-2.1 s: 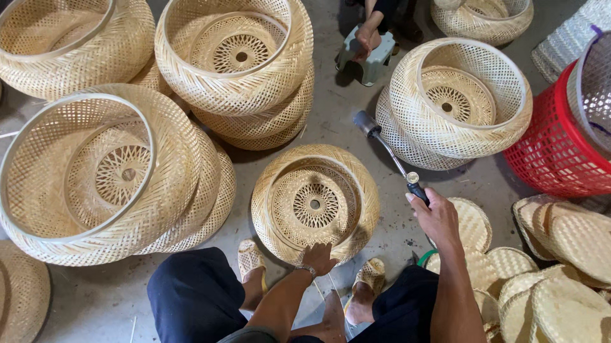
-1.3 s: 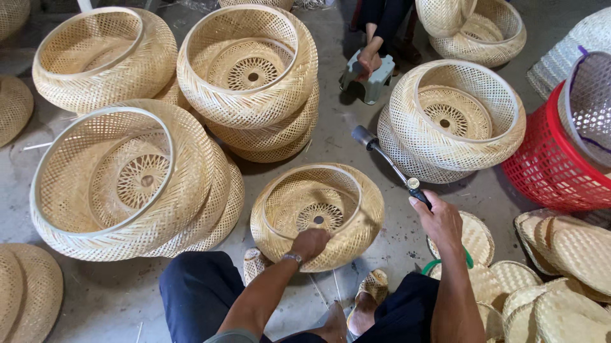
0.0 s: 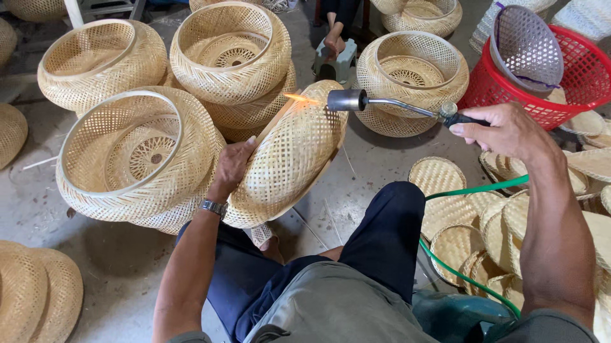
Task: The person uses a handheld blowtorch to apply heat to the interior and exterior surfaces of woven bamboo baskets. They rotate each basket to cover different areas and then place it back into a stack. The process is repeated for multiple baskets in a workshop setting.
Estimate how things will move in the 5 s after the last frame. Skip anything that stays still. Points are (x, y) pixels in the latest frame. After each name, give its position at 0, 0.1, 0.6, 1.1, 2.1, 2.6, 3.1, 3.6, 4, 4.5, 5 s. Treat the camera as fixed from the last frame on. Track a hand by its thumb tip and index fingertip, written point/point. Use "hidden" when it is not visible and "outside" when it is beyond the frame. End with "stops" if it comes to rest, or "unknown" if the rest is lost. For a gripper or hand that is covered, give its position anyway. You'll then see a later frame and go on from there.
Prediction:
round woven bamboo basket: (284, 155) (287, 161) (291, 185) (283, 173) (179, 49) outside outside (52, 2) (67, 18) (158, 40) (216, 65)
gas blowtorch with green hose: (406, 106) (416, 102) (442, 118) (475, 111) (457, 75) (389, 107) (350, 111) (321, 93) (304, 90) (307, 50) outside
left hand: (253, 141)/(259, 158) (253, 144)/(258, 162) (255, 163)/(250, 182) (201, 159)/(212, 176) (191, 147)/(213, 138) (118, 41)/(141, 15) (84, 28)/(97, 6) (108, 77)/(142, 73) (149, 101)/(179, 106) (181, 112)/(205, 122) (215, 131)/(231, 135)
right hand: (455, 131)/(455, 124) (462, 127)/(464, 122) (492, 128)/(506, 135) (530, 133)/(528, 142) (491, 111)/(483, 118) (416, 141)/(412, 145) (385, 145)/(392, 130) (361, 133)/(362, 115) (364, 122)/(368, 99) (387, 82)/(406, 46) (397, 1)/outside

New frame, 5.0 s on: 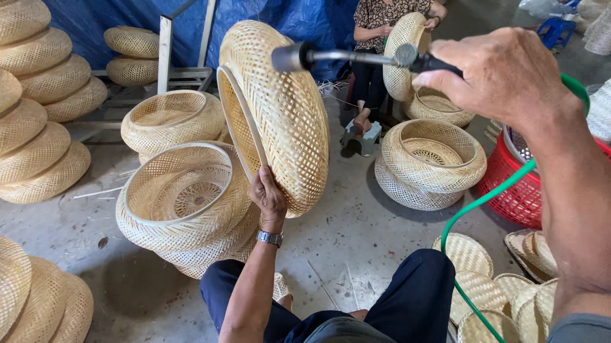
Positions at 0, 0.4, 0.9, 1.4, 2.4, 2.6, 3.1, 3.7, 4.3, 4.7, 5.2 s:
round woven bamboo basket: (273, 119) (282, 137) (273, 157) (214, 159) (110, 242) (101, 237) (83, 223) (67, 210) (53, 197) (24, 174) outside
gas blowtorch with green hose: (363, 58) (376, 56) (374, 76) (365, 45) (265, 74) (277, 70) (282, 62) (282, 56) (288, 82) (293, 97) (277, 131)
left hand: (262, 169)/(273, 174) (255, 183)/(266, 194) (226, 199)/(240, 199) (127, 205)/(150, 211) outside/(50, 342) outside/(62, 333) (62, 322)/(84, 301) (114, 294)/(129, 275) (118, 280)/(129, 258) (82, 258)/(90, 232) outside
right hand: (421, 83)/(440, 61) (432, 76)/(444, 57) (423, 91)/(426, 78) (427, 65)/(427, 45) (318, 80)/(316, 66) (328, 78)/(329, 73) (336, 75)/(339, 78) (334, 73)/(331, 73) (338, 96)/(333, 90) (333, 113)/(329, 109) (321, 157)/(316, 147)

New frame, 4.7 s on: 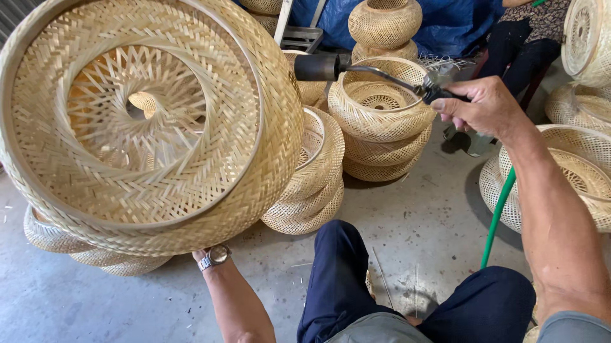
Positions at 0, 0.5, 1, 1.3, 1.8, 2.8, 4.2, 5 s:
round woven bamboo basket: (151, 119) (128, 77) (113, 71) (112, 82) (117, 101) (160, 112) (185, 107) (182, 106)
gas blowtorch with green hose: (391, 80) (364, 115) (340, 119) (331, 131) (343, 105) (329, 118) (328, 140) (332, 124)
left hand: (180, 196)/(188, 176) (128, 166)/(130, 140) (91, 148)/(91, 127) (92, 158)/(96, 138) (116, 180)/(127, 163) (143, 184)/(155, 171) (138, 168)/(153, 153) (146, 161)/(168, 154)
right hand: (434, 105)/(430, 99) (407, 151)/(403, 138) (378, 154)/(374, 142) (368, 156)/(366, 144) (377, 131)/(380, 140) (374, 147)/(379, 144) (376, 151)/(374, 138) (387, 147)/(386, 130)

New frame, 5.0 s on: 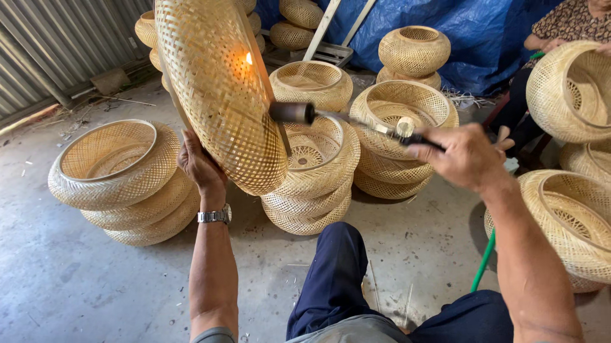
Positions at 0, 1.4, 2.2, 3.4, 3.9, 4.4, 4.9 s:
round woven bamboo basket: (222, 91) (217, 133) (216, 154) (173, 97) (142, 87) (132, 106) (220, 143)
gas blowtorch with green hose: (358, 123) (338, 56) (354, 82) (374, 139) (334, 145) (324, 125) (353, 92)
left hand: (182, 135)/(202, 132) (171, 184)/(188, 188) (151, 198)/(163, 190) (153, 153)/(173, 136) (134, 134)/(151, 115) (178, 170)/(199, 171) (170, 213)/(185, 224)
right hand: (408, 150)/(408, 136) (378, 85)/(386, 78) (399, 103)/(408, 99) (411, 166)/(411, 168) (374, 182)/(372, 165) (372, 165)/(369, 150) (403, 121)/(399, 114)

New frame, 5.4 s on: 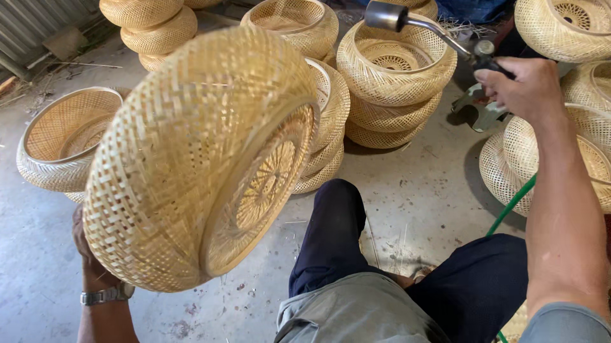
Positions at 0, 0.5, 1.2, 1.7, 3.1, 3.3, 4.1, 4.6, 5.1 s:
round woven bamboo basket: (202, 160) (200, 77) (464, 71) outside outside outside (600, 123) stops
gas blowtorch with green hose: (445, 38) (502, 83) outside outside outside outside outside (473, 115) (388, 80)
left hand: (110, 197)/(121, 219) (121, 99)/(132, 129) (457, 12)/(462, 33) outside (550, 176)/(601, 150) (560, 173)/(597, 150) (550, 193)/(552, 179) (468, 173)/(462, 145) (421, 124)/(408, 105)
right hand: (481, 75)/(485, 80) (517, 132)/(514, 138) outside/(607, 210) outside outside outside outside (480, 161)/(491, 154) (412, 138)/(419, 128)

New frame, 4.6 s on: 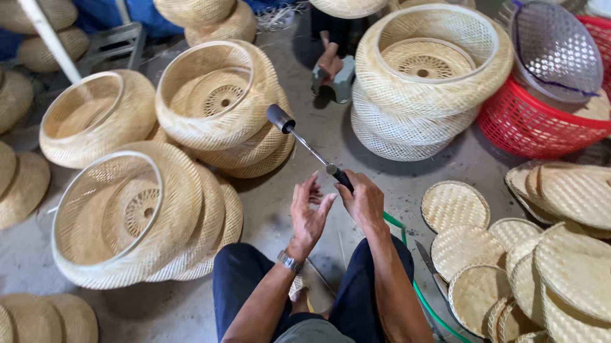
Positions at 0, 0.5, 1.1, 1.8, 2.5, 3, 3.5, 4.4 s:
gas blowtorch with green hose: (309, 148) (199, 183) (170, 246) (289, 189) (303, 175) (297, 136) (425, 128) (553, 276)
left hand: (335, 199)/(316, 178) (252, 208)/(229, 199) (226, 274)/(218, 258) (272, 272)/(266, 253) (306, 230)/(308, 216) (303, 184)/(301, 184) (367, 163)/(371, 145) (473, 282)/(477, 272)
right hand: (337, 184)/(343, 172) (257, 218)/(257, 207) (227, 283)/(223, 274) (290, 234)/(297, 234) (302, 251)/(313, 228) (370, 211)/(381, 199) (428, 284)/(434, 266) outside

